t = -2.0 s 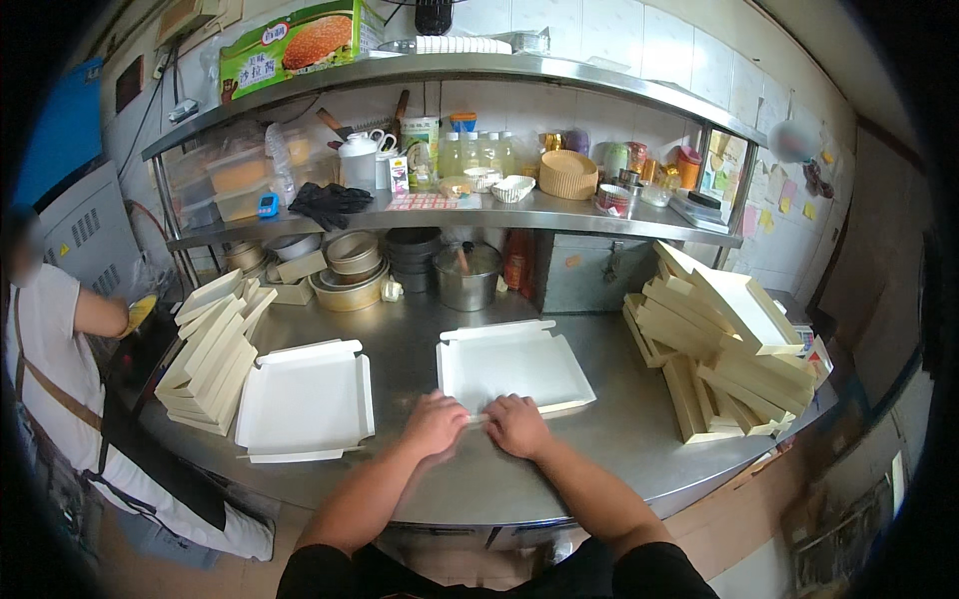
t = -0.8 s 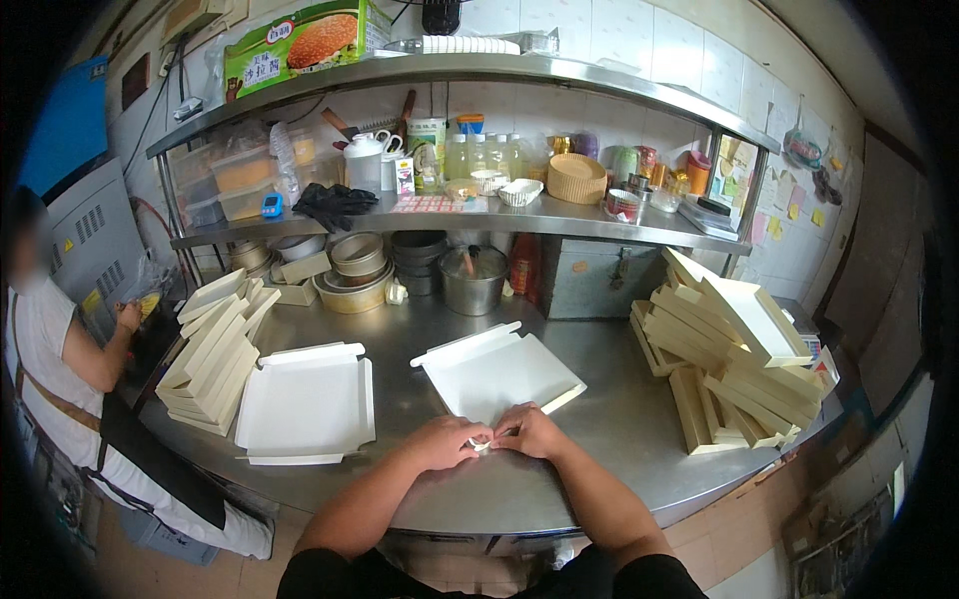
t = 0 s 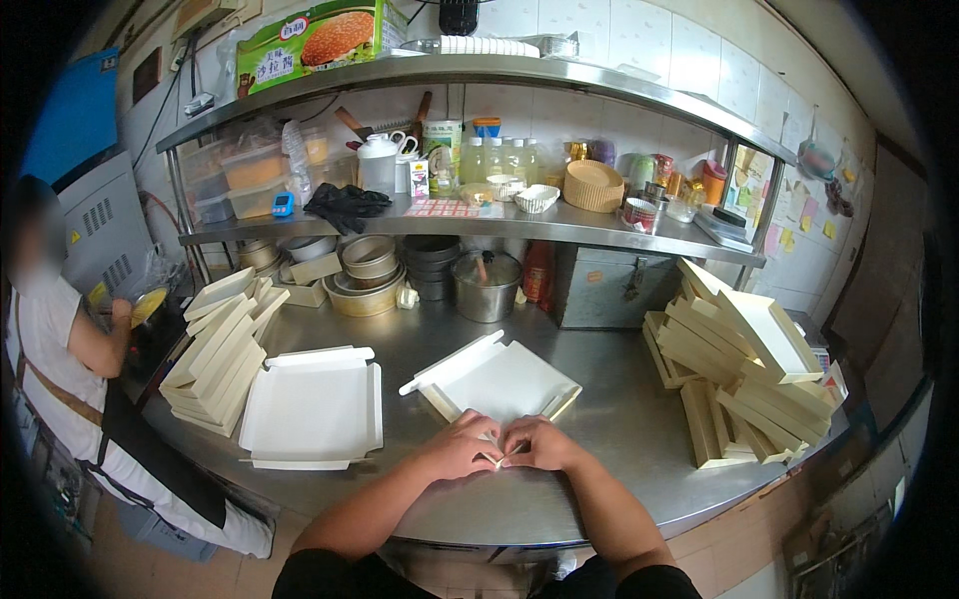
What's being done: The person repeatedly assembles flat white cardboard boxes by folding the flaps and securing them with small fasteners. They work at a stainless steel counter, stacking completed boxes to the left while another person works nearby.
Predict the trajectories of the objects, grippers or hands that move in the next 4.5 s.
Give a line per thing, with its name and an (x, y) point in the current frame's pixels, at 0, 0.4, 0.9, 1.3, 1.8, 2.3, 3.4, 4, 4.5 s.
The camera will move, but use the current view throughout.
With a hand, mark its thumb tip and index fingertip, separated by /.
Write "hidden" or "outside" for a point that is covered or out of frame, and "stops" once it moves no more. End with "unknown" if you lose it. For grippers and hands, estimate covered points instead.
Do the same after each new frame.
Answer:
white cardboard box: (498, 389) (495, 391) (493, 394) (497, 389) (501, 387) (481, 379) (510, 387) (498, 403) (495, 402)
left hand: (494, 471)/(496, 457) (494, 468)/(484, 458) (492, 474)/(486, 463) (488, 464)/(486, 449) (459, 433)/(463, 426) (484, 427)/(465, 416) (495, 445)/(482, 440) (482, 472)/(479, 467) (485, 481)/(481, 463)
right hand: (506, 464)/(509, 454) (501, 469)/(503, 455) (505, 478)/(499, 468) (509, 449)/(512, 437) (510, 440)/(516, 436) (512, 438)/(505, 419) (503, 439)/(510, 430) (503, 485)/(505, 468) (499, 488)/(506, 473)

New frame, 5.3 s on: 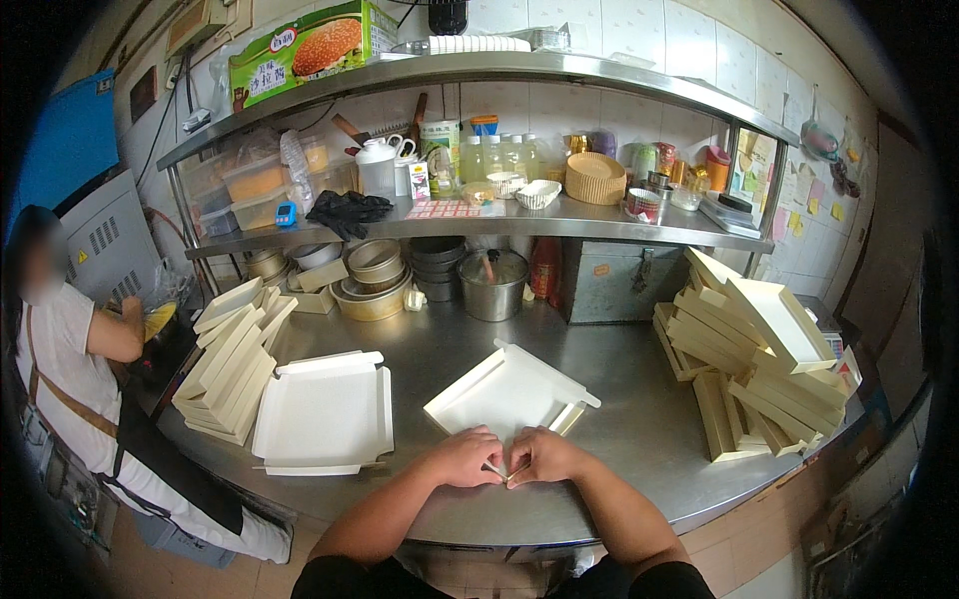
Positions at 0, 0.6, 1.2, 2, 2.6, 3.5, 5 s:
white cardboard box: (508, 401) (519, 393) (513, 393) (528, 393) (538, 409) (495, 380) (503, 378)
left hand: (496, 481)/(495, 462) (504, 477)/(503, 458) (501, 474)/(497, 454) (495, 465)/(494, 454) (466, 435)/(472, 434) (470, 424)/(466, 415) (473, 419)/(470, 419)
right hand: (512, 486)/(519, 471) (508, 466)/(513, 451) (513, 469)/(511, 457) (510, 462)/(513, 453) (519, 462)/(527, 458) (544, 423)/(548, 403) (532, 417)/(534, 411)

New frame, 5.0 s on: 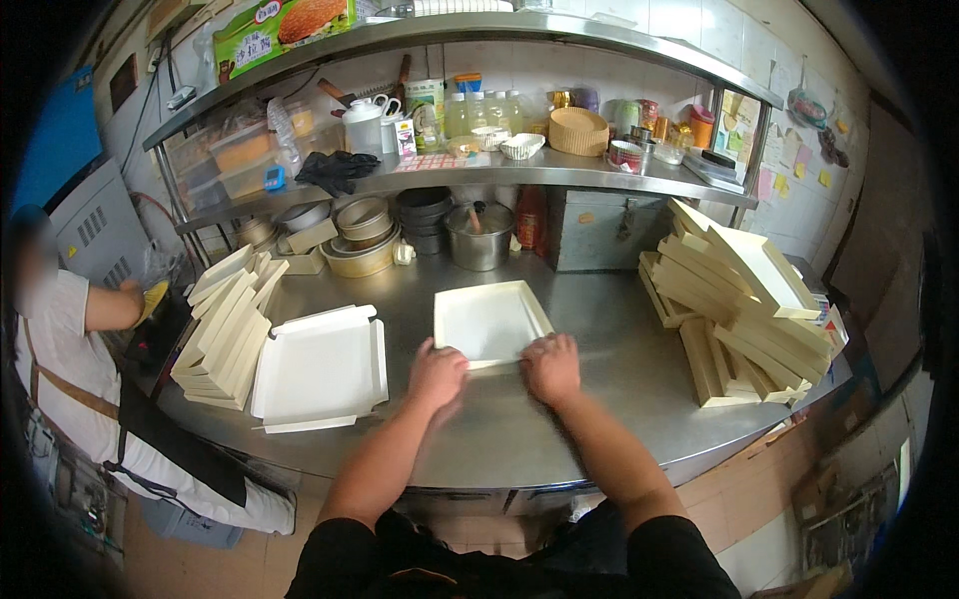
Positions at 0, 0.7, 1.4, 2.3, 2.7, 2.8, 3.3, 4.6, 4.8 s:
white cardboard box: (491, 325) (514, 331) (486, 339) (480, 344) (477, 349) (475, 348) (480, 345) (473, 324) (496, 320)
left hand: (464, 367)/(461, 367) (486, 379)/(488, 370) (480, 410)/(481, 400) (485, 417)/(490, 400) (487, 426)/(490, 410) (488, 429)/(490, 412) (486, 424)/(477, 416) (485, 394)/(486, 383) (498, 393)/(493, 377)
right hand: (521, 363)/(523, 357) (500, 385)/(499, 379) (501, 412)/(497, 403) (497, 421)/(496, 409) (497, 423)/(501, 408) (496, 423)/(501, 407) (496, 423)/(494, 409) (507, 413)/(494, 379) (518, 399)/(500, 373)

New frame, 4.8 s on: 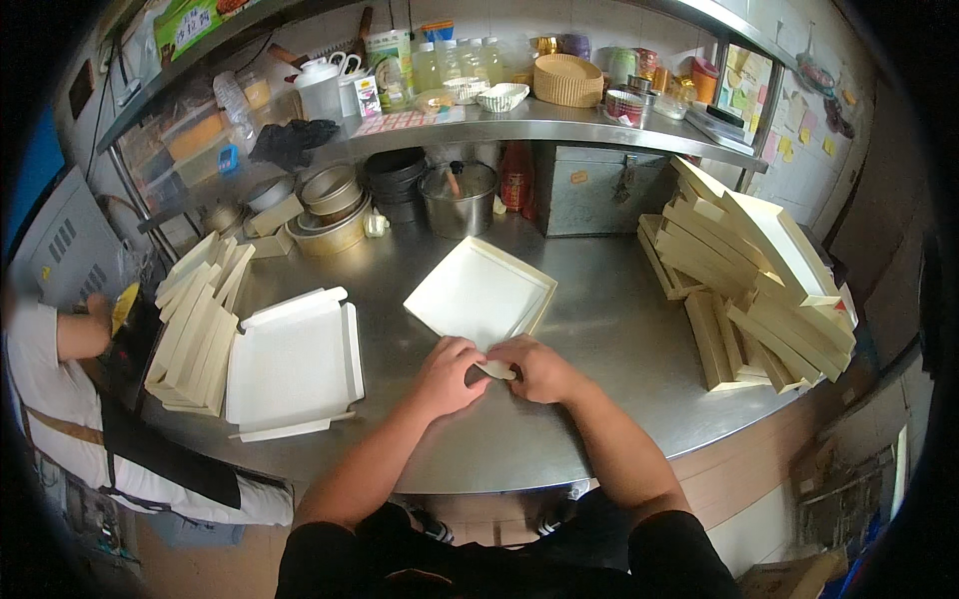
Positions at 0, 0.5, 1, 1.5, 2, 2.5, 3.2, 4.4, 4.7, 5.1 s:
white cardboard box: (481, 297) (498, 301) (515, 301) (520, 318) (515, 316) (501, 320) (476, 337) (492, 332) (466, 310) (149, 283)
left hand: (487, 380)/(480, 361) (487, 370)/(475, 358) (483, 380)/(476, 361) (456, 376)/(449, 367) (450, 387)/(453, 362) (475, 397)/(468, 386) (475, 428)/(471, 396) (473, 413)/(463, 400) (430, 365)/(424, 352) (145, 334)/(135, 320)
right hand: (509, 385)/(488, 356) (502, 369)/(489, 344) (502, 375)/(492, 352) (482, 381)/(476, 355) (489, 387)/(483, 359) (491, 400)/(480, 372) (491, 428)/(483, 398) (486, 408)/(484, 397) (518, 337)/(519, 330) (494, 359)/(495, 355)

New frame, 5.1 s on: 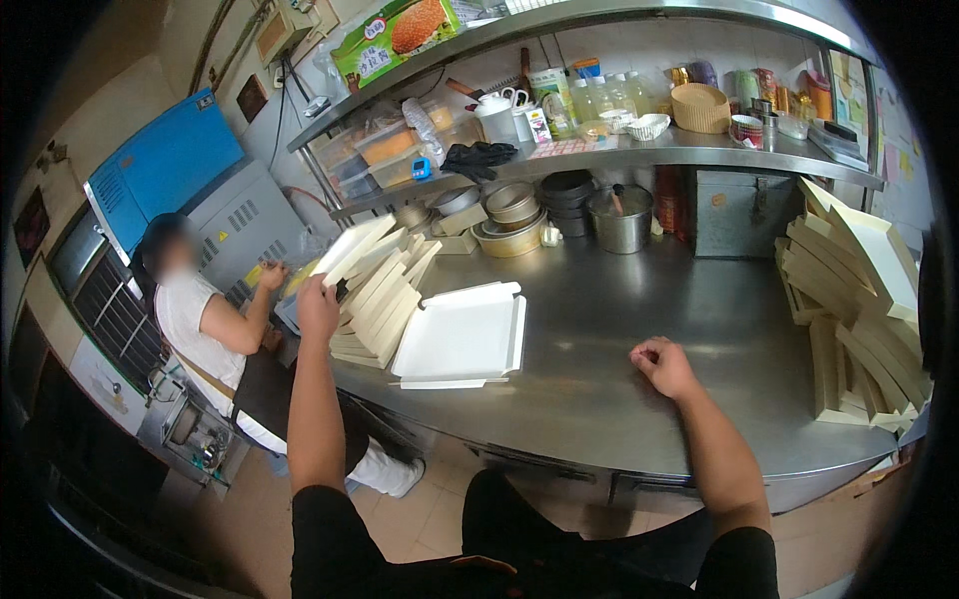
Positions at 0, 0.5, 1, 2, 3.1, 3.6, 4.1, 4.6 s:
white cardboard box: (354, 249) (378, 265) stops
white cardboard box: (462, 335) (462, 335) (460, 333) (621, 312) (659, 305) (656, 306) (639, 312) (639, 311)
left hand: (336, 290)/(328, 278) (369, 299)/(359, 287) (466, 384)/(467, 379) (615, 359)/(614, 358) (628, 366)/(633, 348) (626, 363)/(633, 349) (626, 380)/(636, 359) (629, 382)/(631, 370)
right hand: (634, 358)/(636, 355) (640, 357)/(643, 356) (637, 352)/(639, 355) (633, 355)/(636, 350) (641, 363)/(643, 356) (644, 363)/(649, 357) (641, 385)/(644, 376) (643, 385)/(648, 365)

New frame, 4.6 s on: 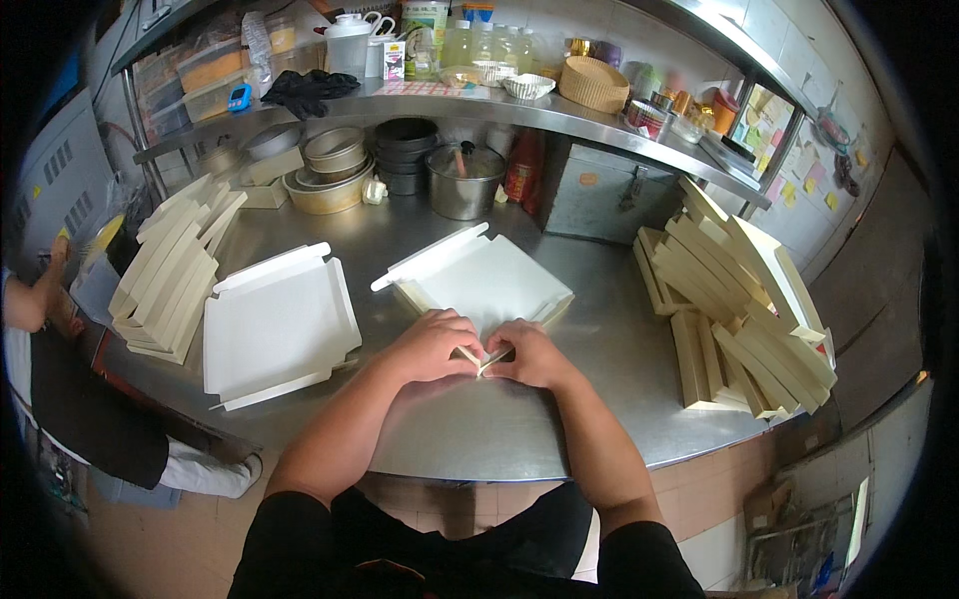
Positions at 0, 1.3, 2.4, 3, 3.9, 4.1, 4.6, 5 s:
white cardboard box: (481, 289) (468, 293) (468, 276) (519, 303) (489, 306) (482, 307) stops
left hand: (473, 373)/(474, 359) (474, 386)/(469, 373) (467, 331)/(450, 320) (488, 377)/(484, 350) (469, 396)/(460, 376) (469, 396)/(463, 374) (479, 391)/(472, 372) (481, 390)/(475, 376)
right hand: (489, 375)/(493, 352) (485, 383)/(483, 367) (505, 343)/(500, 327) (487, 354)/(491, 349) (487, 405)/(502, 385) (488, 406)/(496, 384) (498, 399)/(500, 384) (501, 399)/(500, 383)

